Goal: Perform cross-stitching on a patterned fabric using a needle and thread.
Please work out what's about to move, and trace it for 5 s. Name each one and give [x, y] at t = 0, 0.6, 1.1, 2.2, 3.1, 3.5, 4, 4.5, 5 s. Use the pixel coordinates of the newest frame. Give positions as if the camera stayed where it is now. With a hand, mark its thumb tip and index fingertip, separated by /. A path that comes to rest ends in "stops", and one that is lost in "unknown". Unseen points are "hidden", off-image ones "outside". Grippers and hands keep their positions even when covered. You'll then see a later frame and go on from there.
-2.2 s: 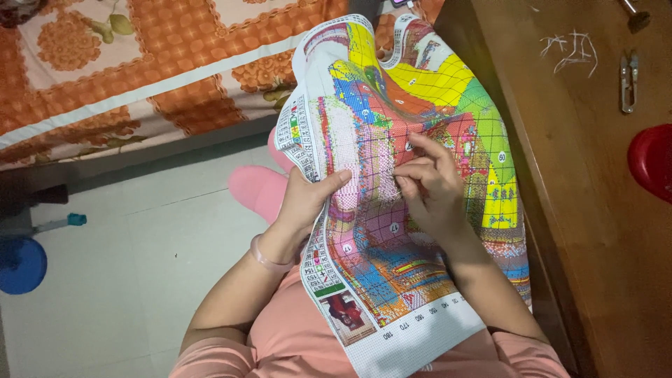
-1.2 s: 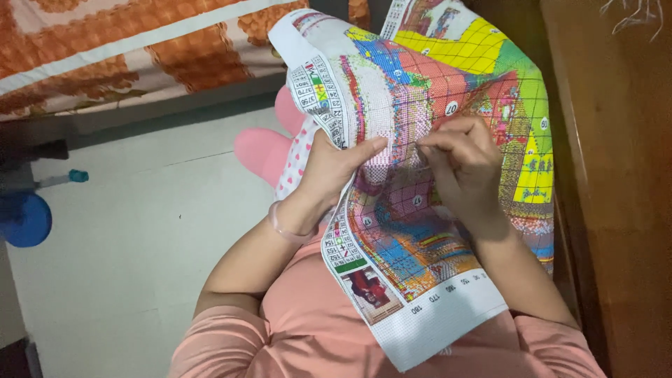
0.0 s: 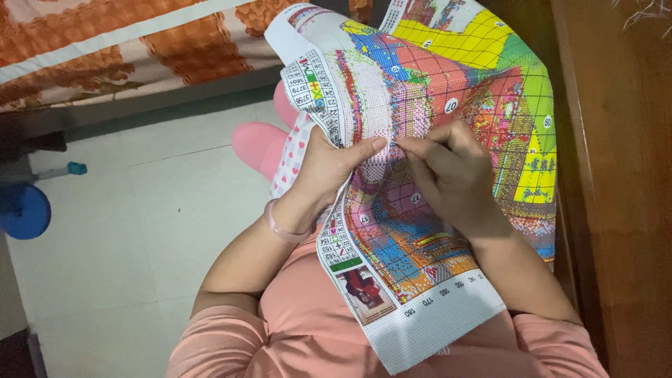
needle with pale thread: [394, 142] [397, 143] [400, 144] [511, 209] [396, 134] [394, 138] [395, 140] [398, 137] [385, 137]
right hand: [416, 146]/[399, 139] [416, 137]/[402, 138] [413, 134]/[404, 135] [556, 209]/[540, 209] [419, 138]/[401, 134] [418, 140]/[400, 135] [416, 136]/[398, 137] [419, 129]/[405, 134] [390, 135]/[390, 136]

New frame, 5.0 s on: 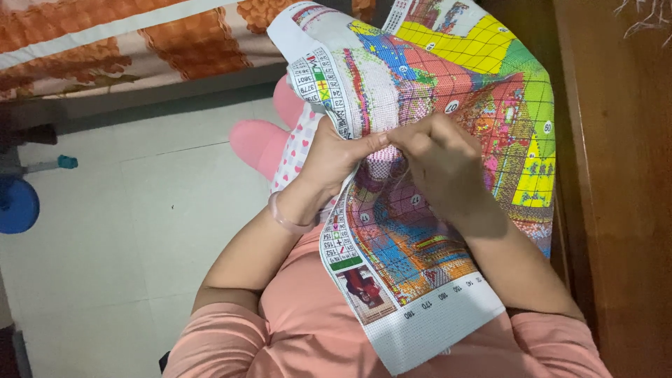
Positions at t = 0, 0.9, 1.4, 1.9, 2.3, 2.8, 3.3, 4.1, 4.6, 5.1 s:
needle with pale thread: [388, 135] [396, 133] [400, 131] [400, 133] [402, 133] [392, 134] [520, 210] [400, 132] stops
left hand: [394, 127]/[386, 105] [387, 130]/[375, 95] [388, 131]/[379, 102] [389, 133]/[380, 103] [388, 134]/[378, 103] [394, 126]/[387, 105] [384, 130]/[371, 97] [389, 129]/[375, 96] [390, 123]/[383, 103] [392, 127]/[383, 105]
right hand: [394, 134]/[394, 135] [474, 148]/[470, 146] [415, 137]/[406, 130] [416, 138]/[407, 133] [418, 128]/[407, 129] [399, 133]/[396, 130] [520, 236]/[557, 260] [414, 135]/[405, 129] [414, 122]/[407, 127] [415, 124]/[406, 128]

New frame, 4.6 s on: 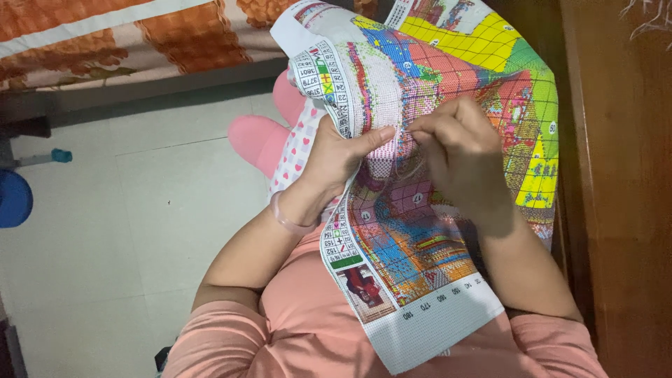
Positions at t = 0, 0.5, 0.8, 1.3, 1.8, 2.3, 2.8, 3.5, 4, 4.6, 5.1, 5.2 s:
needle with pale thread: [405, 130] [405, 131] [395, 132] [452, 137] [545, 221] [413, 127] [403, 129] [405, 130] [399, 129] [543, 115] [408, 126] [406, 127]
left hand: [394, 120]/[387, 100] [397, 124]/[387, 102] [399, 121]/[390, 99] [391, 128]/[378, 93] [392, 129]/[380, 95] [390, 126]/[376, 89] [390, 126]/[379, 93] [393, 120]/[387, 102] [399, 125]/[391, 104] [393, 129]/[381, 94] stops
right hand: [419, 120]/[411, 125] [420, 122]/[410, 126] [406, 132]/[400, 134] [506, 130]/[503, 131] [568, 211]/[558, 217] [425, 131]/[417, 124] [421, 136]/[409, 127] [423, 122]/[411, 125] [407, 124]/[400, 125] outside/[639, 152] [428, 130]/[417, 123] [420, 131]/[413, 122]

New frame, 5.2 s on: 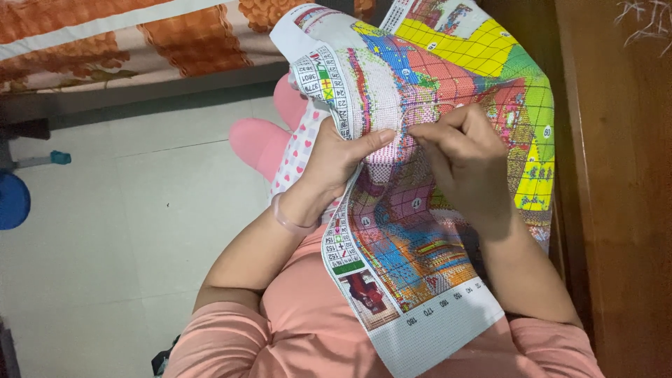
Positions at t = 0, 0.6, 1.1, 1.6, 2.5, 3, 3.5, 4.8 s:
needle with pale thread: [406, 131] [405, 132] [404, 136] [402, 135] [393, 135] [562, 65] [416, 134] [415, 132]
left hand: [393, 134]/[382, 99] [393, 136]/[381, 100] [388, 120]/[380, 106] [391, 121]/[380, 107] [400, 133]/[390, 112] [396, 132]/[385, 98] stops
right hand: [420, 135]/[414, 126] [420, 136]/[411, 130] [419, 131]/[411, 134] [415, 129]/[407, 132] [399, 119]/[404, 130] outside/[619, 84] [435, 134]/[424, 131] [429, 126]/[419, 127]

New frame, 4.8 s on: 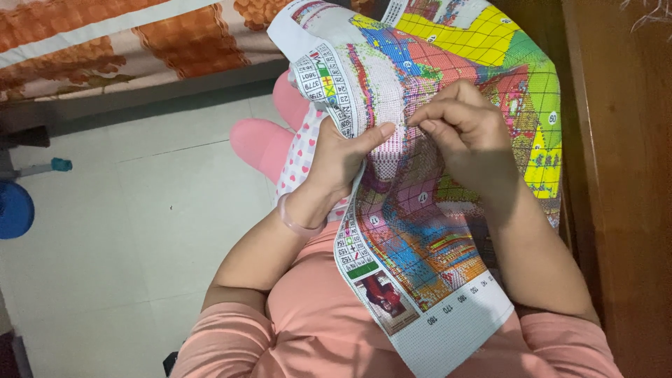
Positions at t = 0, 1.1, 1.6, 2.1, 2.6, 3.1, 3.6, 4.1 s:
needle with pale thread: [407, 126] [417, 118] [579, 94] [417, 129] [402, 124] stops
right hand: [422, 119]/[411, 121] [454, 103]/[455, 103] [659, 84]/[650, 70] [438, 122]/[427, 121] [422, 122]/[408, 115] [420, 127]/[411, 127] [413, 128]/[406, 123] [428, 130]/[415, 120]

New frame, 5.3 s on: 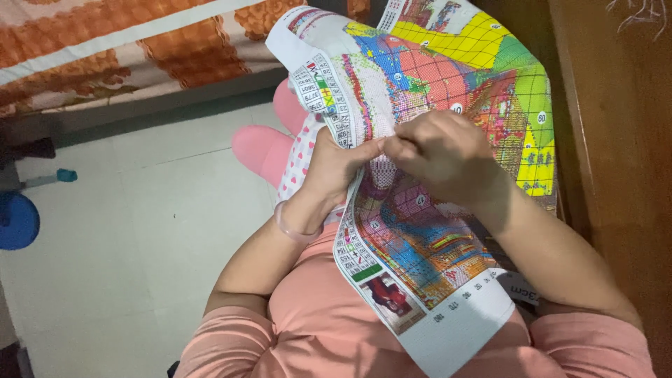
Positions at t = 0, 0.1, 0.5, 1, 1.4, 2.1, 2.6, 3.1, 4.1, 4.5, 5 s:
colorful printed cross-stitch fabric: [426, 168] [429, 169] [435, 169] [442, 165] stops
needle with pale thread: [382, 145] [384, 148] [495, 157] [608, 95] [440, 158] [425, 138] [424, 136] [423, 138] [517, 181] [457, 167] [424, 137]
left hand: [393, 138]/[381, 118] [396, 137]/[383, 120] [393, 143]/[376, 107] [408, 136]/[396, 105] [410, 139]/[393, 101] [411, 143]/[397, 109] [405, 137]/[386, 100] [414, 130]/[402, 105] [403, 135]/[387, 99] [404, 138]/[386, 101] [411, 132]/[399, 112]
right hand: [390, 137]/[390, 135] [386, 152]/[390, 156] [548, 157]/[551, 153] [666, 83]/[662, 81] [450, 156]/[447, 151] [445, 145]/[431, 138] [440, 132]/[427, 131] [443, 131]/[429, 134] [572, 177]/[545, 201] [471, 161]/[464, 167] [443, 139]/[428, 131]

